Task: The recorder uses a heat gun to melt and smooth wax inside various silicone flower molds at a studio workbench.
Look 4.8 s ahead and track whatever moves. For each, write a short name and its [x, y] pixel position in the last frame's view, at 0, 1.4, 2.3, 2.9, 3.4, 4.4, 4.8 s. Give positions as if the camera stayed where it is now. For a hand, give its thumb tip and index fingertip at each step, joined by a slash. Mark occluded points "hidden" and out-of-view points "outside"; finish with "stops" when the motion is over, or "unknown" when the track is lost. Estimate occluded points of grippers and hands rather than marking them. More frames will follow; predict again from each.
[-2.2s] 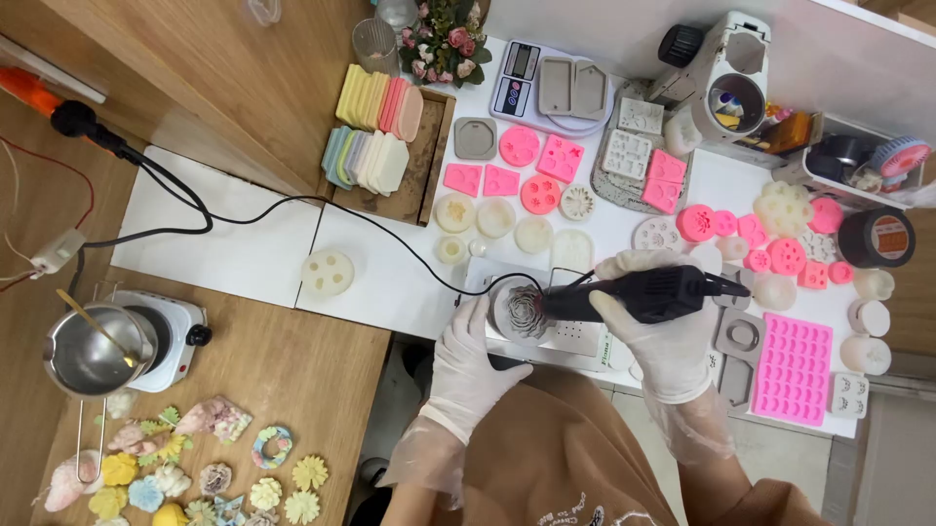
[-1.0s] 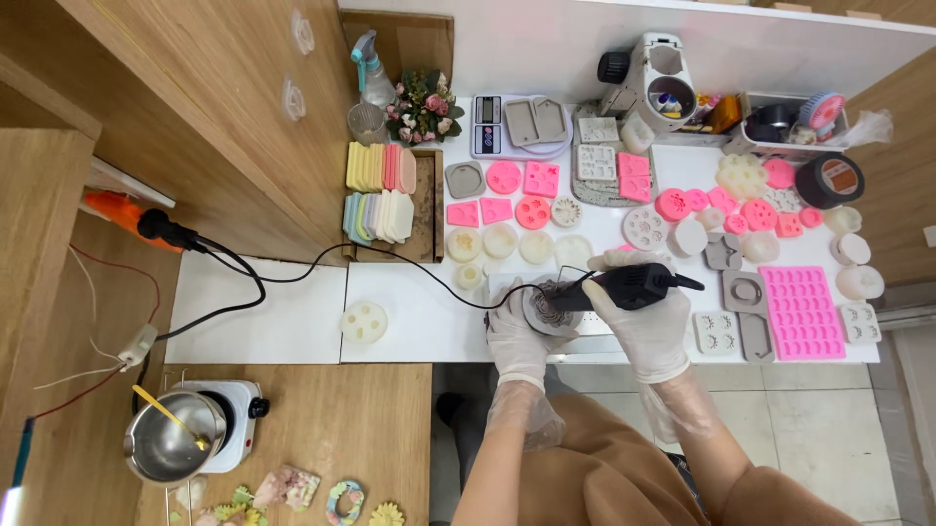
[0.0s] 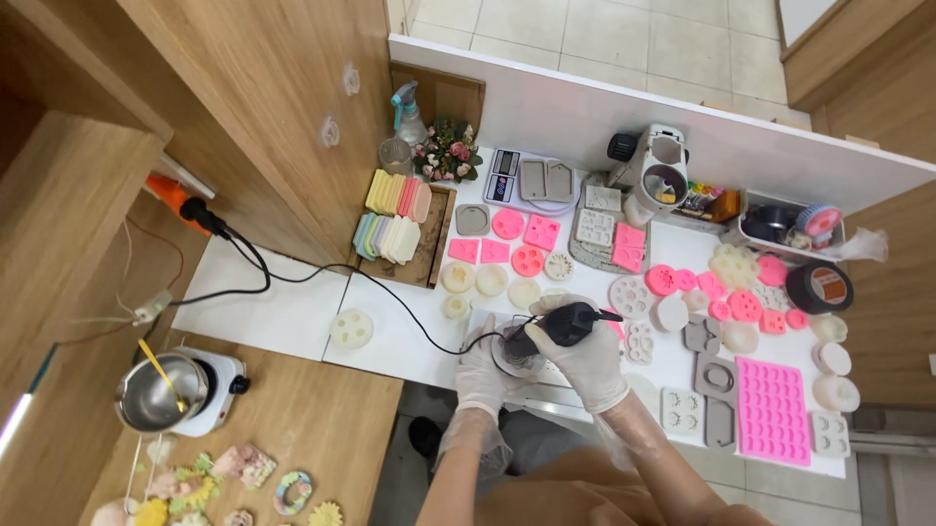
black heat gun with red nozzle: [553, 329] [576, 339] [543, 330] [582, 318] [577, 320] [557, 325] [557, 328]
right hand: [531, 331]/[545, 307] [551, 330]/[568, 314] [521, 331]/[530, 311] [554, 314]/[571, 293] [551, 316]/[566, 294] [531, 326]/[544, 301] [530, 331]/[542, 305]

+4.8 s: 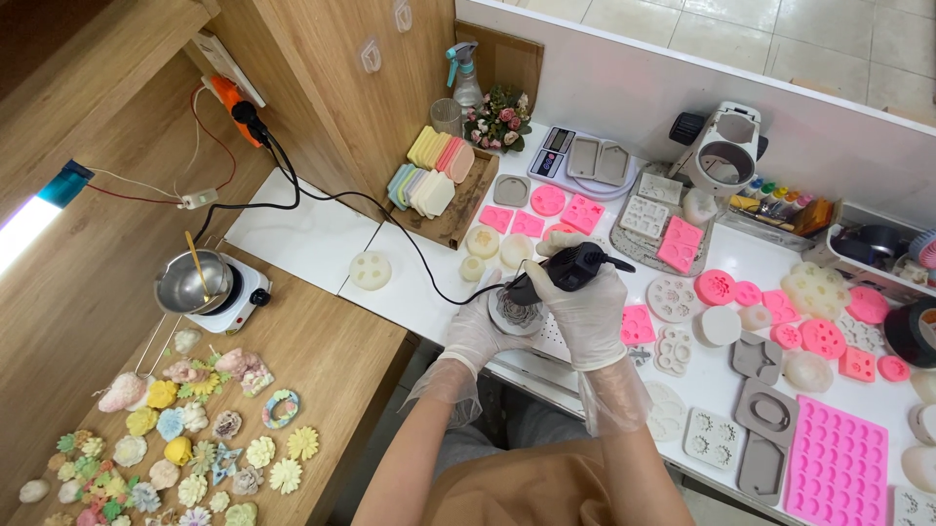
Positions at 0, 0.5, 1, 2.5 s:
right hand: [529, 266]/[549, 244] [537, 262]/[558, 244] [549, 258]/[574, 240] [540, 263]/[563, 243]

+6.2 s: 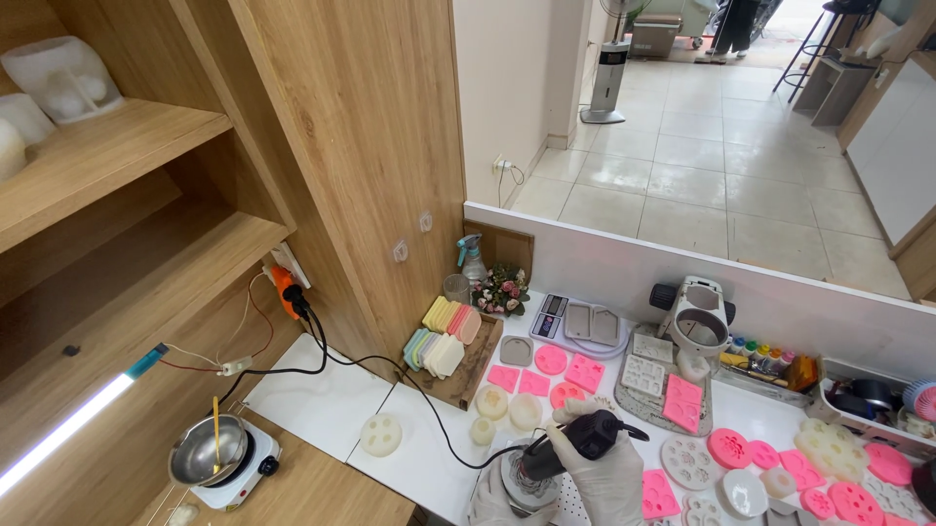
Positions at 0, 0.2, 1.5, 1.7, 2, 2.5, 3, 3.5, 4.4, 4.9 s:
black heat gun with red nozzle: [572, 443] [570, 445] [518, 424] [515, 424] [514, 430] stops
right hand: [552, 431]/[565, 414] [550, 431]/[565, 413] [496, 451]/[495, 418] [492, 454]/[492, 420] [492, 461]/[489, 426] [495, 464]/[492, 435] stops

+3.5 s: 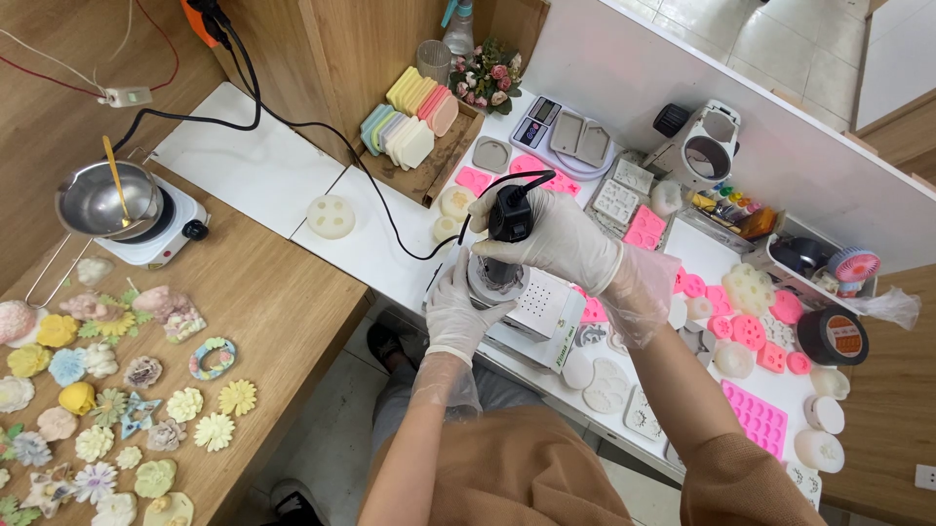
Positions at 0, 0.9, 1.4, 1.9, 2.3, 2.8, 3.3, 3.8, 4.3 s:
black heat gun with red nozzle: [509, 224] [508, 224] [507, 224] [508, 223] [521, 218] [527, 212] [543, 210] [533, 215] [525, 207]
right hand: [481, 256]/[481, 227] [479, 256]/[479, 225] [480, 253]/[481, 223] [481, 252]/[480, 219] [491, 237]/[495, 211] [495, 228]/[500, 210] [509, 223]/[518, 196] [504, 223]/[514, 199] [491, 215]/[500, 190]

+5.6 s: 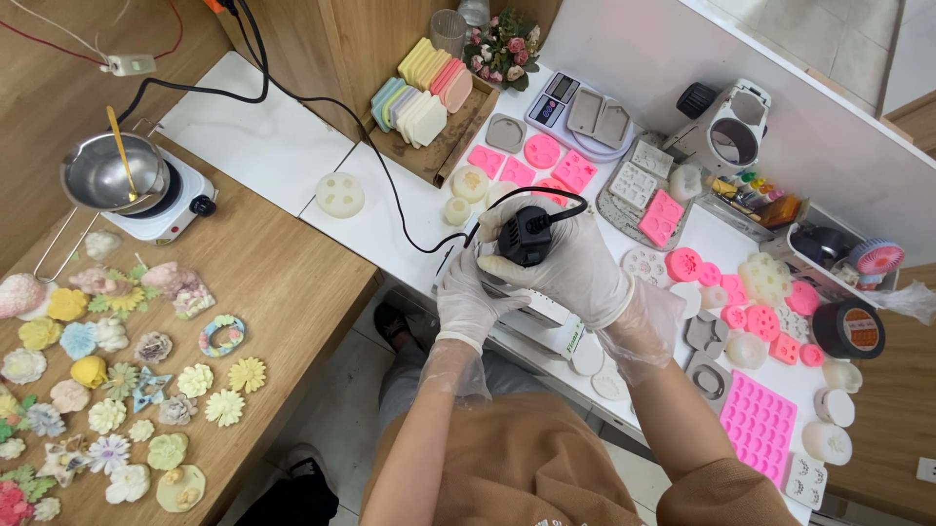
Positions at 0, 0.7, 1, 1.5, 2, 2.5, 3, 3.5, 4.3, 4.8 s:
black heat gun with red nozzle: [524, 238] [525, 244] [530, 244] [537, 246] [553, 255] [573, 264] [587, 263] [585, 269] [596, 265] [626, 242]
right hand: [483, 264]/[491, 230] [486, 272]/[492, 234] [488, 269]/[498, 235] [495, 268]/[504, 237] [507, 278]/[516, 250] [537, 279]/[551, 246] [549, 277]/[566, 243] [554, 279]/[563, 250] [564, 274]/[586, 242] [596, 240]/[615, 214]

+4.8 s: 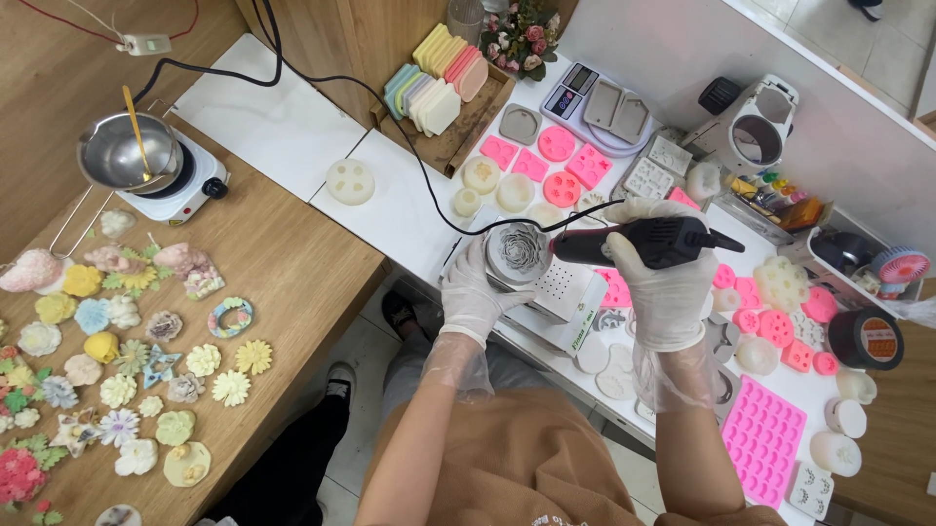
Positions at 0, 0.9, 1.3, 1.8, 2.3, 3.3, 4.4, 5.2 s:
black heat gun with red nozzle: [639, 244] [592, 204] [604, 197] [559, 205] [521, 254] [307, 279] [286, 252] [315, 262]
left hand: [533, 300]/[478, 233] [534, 302]/[474, 231] [534, 302]/[476, 231] [521, 316]/[460, 252] [515, 306]/[460, 243] [312, 251]/[304, 253] [360, 250]/[299, 237] [547, 276]/[494, 228]
right hand: [608, 241]/[629, 215] [575, 197]/[595, 169] [587, 185]/[610, 162] [533, 206]/[548, 176] [468, 285]/[480, 229] [562, 258]/[510, 252] [605, 271]/[578, 273] [555, 280]/[558, 271]

